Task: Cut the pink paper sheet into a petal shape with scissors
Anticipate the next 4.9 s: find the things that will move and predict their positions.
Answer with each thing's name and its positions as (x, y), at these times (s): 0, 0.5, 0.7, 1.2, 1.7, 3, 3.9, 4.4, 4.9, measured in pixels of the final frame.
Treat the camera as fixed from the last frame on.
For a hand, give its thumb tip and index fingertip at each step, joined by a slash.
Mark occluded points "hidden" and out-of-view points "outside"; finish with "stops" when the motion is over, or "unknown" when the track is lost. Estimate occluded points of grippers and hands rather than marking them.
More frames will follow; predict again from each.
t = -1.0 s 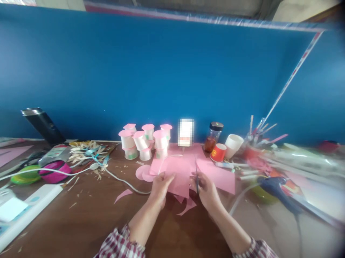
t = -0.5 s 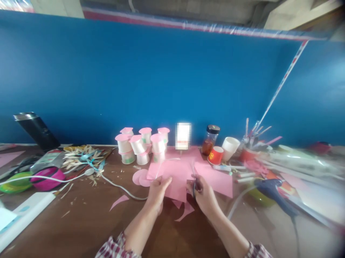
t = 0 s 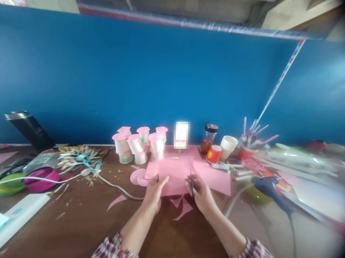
pink paper piece: (174, 176) (174, 179) (178, 181) (179, 175) (166, 171) (167, 173) (167, 173) (168, 174) (170, 175)
dark-handled scissors: (192, 183) (196, 181) (196, 181) (204, 178) (212, 174) (185, 191) (185, 192) (185, 190) (187, 189)
left hand: (169, 175)/(170, 173) (172, 177)/(170, 181) (175, 179)/(174, 180) (188, 190)/(188, 180) (169, 176)/(166, 171) (170, 177)/(172, 180) (170, 177)/(172, 178) (172, 177)/(171, 177) (173, 179)/(173, 176)

